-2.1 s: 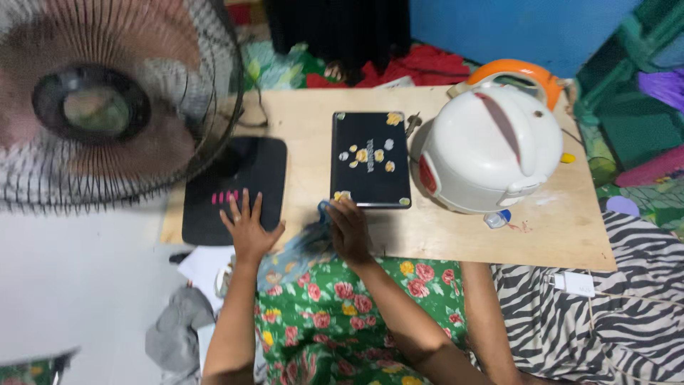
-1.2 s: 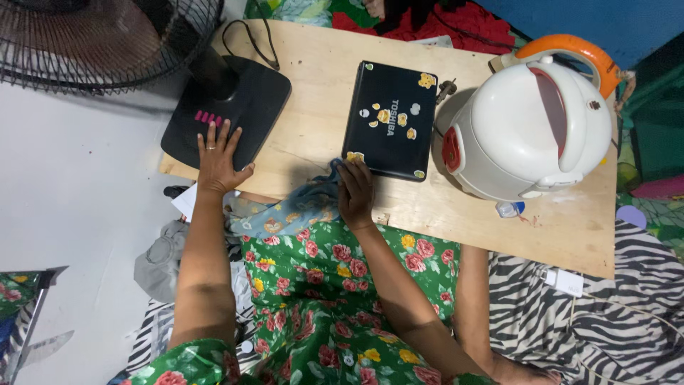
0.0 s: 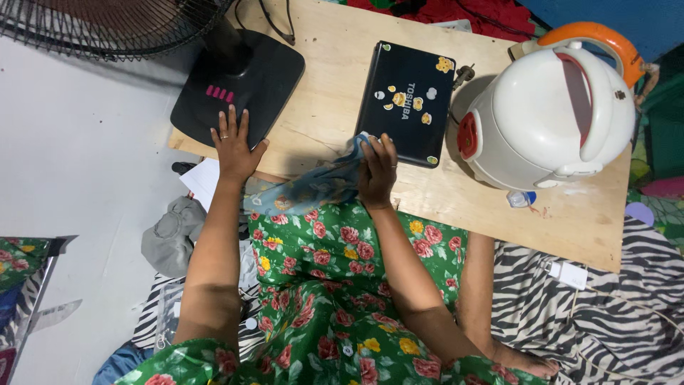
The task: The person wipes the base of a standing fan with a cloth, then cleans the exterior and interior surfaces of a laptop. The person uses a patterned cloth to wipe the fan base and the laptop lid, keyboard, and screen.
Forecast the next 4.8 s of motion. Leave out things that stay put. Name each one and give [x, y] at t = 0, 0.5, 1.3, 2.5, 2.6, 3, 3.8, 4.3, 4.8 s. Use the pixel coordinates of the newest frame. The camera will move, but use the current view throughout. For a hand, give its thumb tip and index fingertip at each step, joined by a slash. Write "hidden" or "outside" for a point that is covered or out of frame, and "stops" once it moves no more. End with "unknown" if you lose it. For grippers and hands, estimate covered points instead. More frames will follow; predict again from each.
black Toshiba laptop with stickers: [405, 104] [405, 104] [405, 111] [387, 117] [386, 116] [389, 127] [391, 127] [398, 131] [399, 131]
blue patterned cloth: [312, 186] [342, 175] [370, 190] [376, 196] [385, 190] [387, 167] [386, 165] [402, 203] [394, 178]
left hand: [267, 142]/[245, 111] [321, 139]/[306, 117] [376, 156]/[361, 161] [378, 175]/[350, 139] [378, 175]/[346, 139] [372, 177]/[352, 144] [370, 174]/[351, 139] [380, 181]/[352, 144] [378, 182]/[355, 146]
right hand: [366, 157]/[363, 144] [434, 155]/[437, 143] [393, 161]/[393, 145] [381, 170]/[388, 142] [384, 151]/[396, 122] [369, 101]/[380, 72] [362, 94]/[369, 71] [399, 154]/[402, 131] [373, 127]/[378, 103]

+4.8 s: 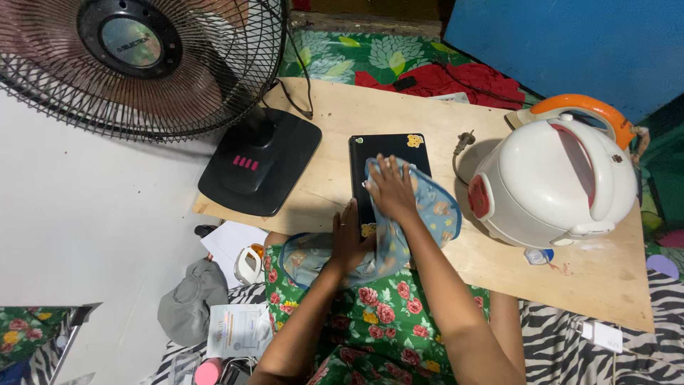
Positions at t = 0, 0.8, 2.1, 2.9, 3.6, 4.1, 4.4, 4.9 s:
black Toshiba laptop with stickers: [391, 186] [388, 192] [395, 183] [389, 183] [390, 181] [390, 181] [364, 185] [360, 183]
blue patterned cloth: [391, 230] [393, 226] [399, 272] [397, 269] [399, 269] [396, 274] [393, 272] [395, 267]
left hand: [376, 234]/[353, 201] [372, 237]/[350, 205] [428, 228]/[419, 196] [412, 241]/[409, 206] [407, 240]/[406, 207] [386, 230]/[382, 200] [328, 223]/[318, 200] [335, 209]/[332, 219]
right hand: [367, 184]/[371, 163] [392, 163]/[403, 142] [427, 239]/[443, 218] [433, 243]/[439, 224] [431, 242]/[437, 225] [423, 241]/[429, 226] stops

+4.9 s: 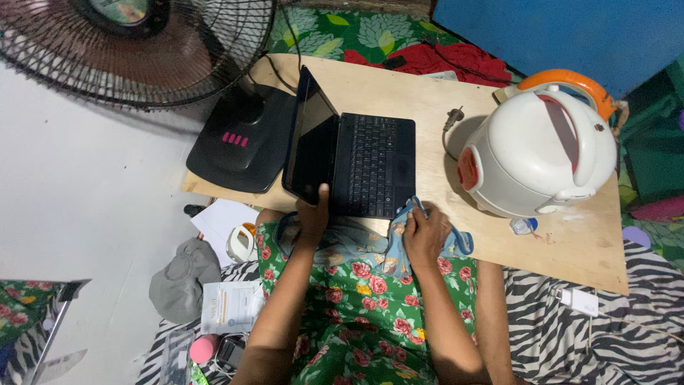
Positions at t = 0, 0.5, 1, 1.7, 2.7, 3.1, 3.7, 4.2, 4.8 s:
black Toshiba laptop with stickers: [351, 163] [351, 165] [351, 161] [349, 164] [348, 163] [348, 162] [344, 167] [343, 185] [346, 188]
blue patterned cloth: [385, 244] [389, 217] [383, 199] [387, 210] [384, 212] [371, 200] [376, 232] [385, 216] [379, 242]
left hand: [326, 189]/[322, 199] [336, 200]/[329, 205] [337, 201]/[333, 200] [336, 201]/[332, 189] [334, 202]/[331, 192] [335, 200]/[328, 197] [330, 209]/[321, 194] [329, 227]/[320, 210] [332, 244]/[327, 222]
right hand: [412, 216]/[416, 206] [381, 173]/[389, 161] [367, 143]/[376, 123] [370, 173]/[370, 148] [363, 178]/[366, 153] [346, 156]/[348, 133] [348, 221]/[348, 196] [363, 182]/[370, 158] [341, 239]/[342, 220]

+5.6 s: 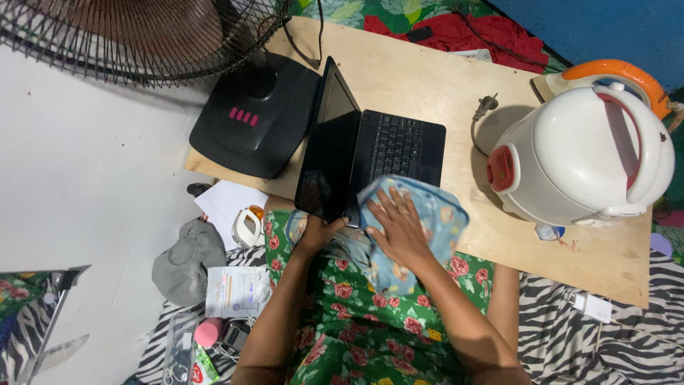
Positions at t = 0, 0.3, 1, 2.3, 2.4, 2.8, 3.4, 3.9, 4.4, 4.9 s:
black Toshiba laptop with stickers: [366, 165] [363, 167] [367, 168] [369, 169] [366, 169] [367, 179] [363, 186] [363, 191] [367, 188] [371, 191]
blue patterned cloth: [404, 231] [411, 209] [415, 233] [421, 207] [417, 218] [429, 226] [403, 241] [400, 215] [370, 240] [371, 202]
left hand: [346, 220]/[339, 196] [345, 219]/[339, 195] [351, 217]/[343, 195] [351, 216]/[348, 204] [349, 215]/[346, 204] [347, 233]/[341, 217] [336, 237]/[331, 219] [338, 242]/[334, 221] [345, 232]/[339, 212] [347, 238]/[342, 215]
right hand: [369, 227]/[370, 200] [387, 173]/[397, 147] [377, 225]/[385, 195] [389, 178]/[404, 155] [379, 203]/[391, 174] [399, 206]/[409, 178] [355, 242]/[356, 212] [358, 194]/[364, 168] [339, 219]/[340, 197] [340, 179]/[338, 159]

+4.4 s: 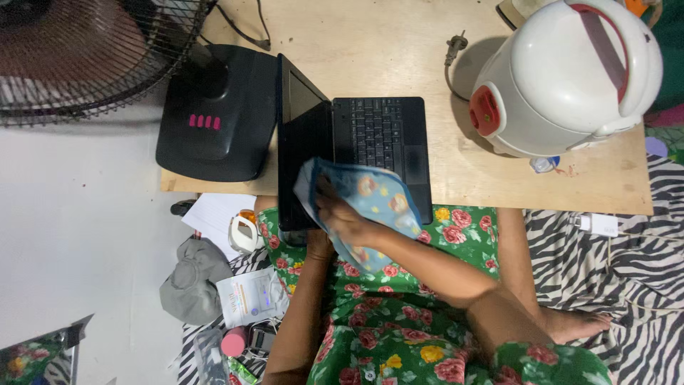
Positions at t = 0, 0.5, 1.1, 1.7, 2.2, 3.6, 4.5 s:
blue patterned cloth: [361, 210] [355, 171] [353, 159] [348, 157] [330, 183] [358, 210] [362, 204]
left hand: [336, 208]/[326, 189] [338, 214]/[327, 192] [342, 218]/[327, 196] [335, 220]/[315, 199] [335, 223]/[322, 201] stops
right hand: [326, 197]/[320, 175] [317, 156]/[310, 136] [311, 111]/[312, 93] [309, 112]/[304, 91] [282, 214]/[267, 176] [329, 231]/[319, 206] [322, 197]/[316, 168]

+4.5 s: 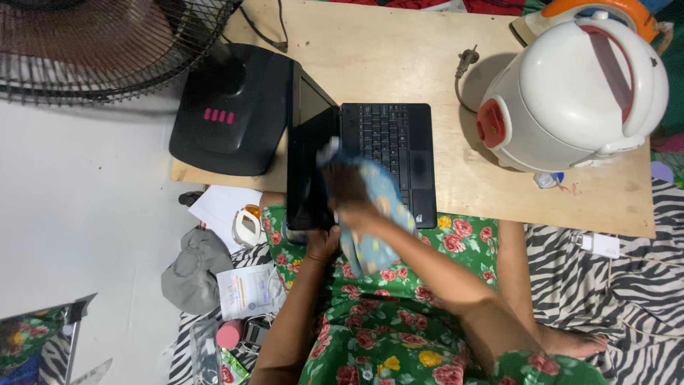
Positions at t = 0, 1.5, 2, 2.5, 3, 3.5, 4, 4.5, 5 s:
blue patterned cloth: [370, 210] [387, 234] [381, 169] [407, 198] [420, 223] [407, 178] [402, 220] [384, 177] [387, 205]
right hand: [331, 201]/[327, 171] [348, 254]/[342, 227] [349, 145]/[349, 114] [385, 187]/[385, 156] [404, 212]/[416, 183] [384, 135]/[395, 106] [365, 223]/[360, 192] [337, 166]/[340, 134] [347, 198]/[345, 166]

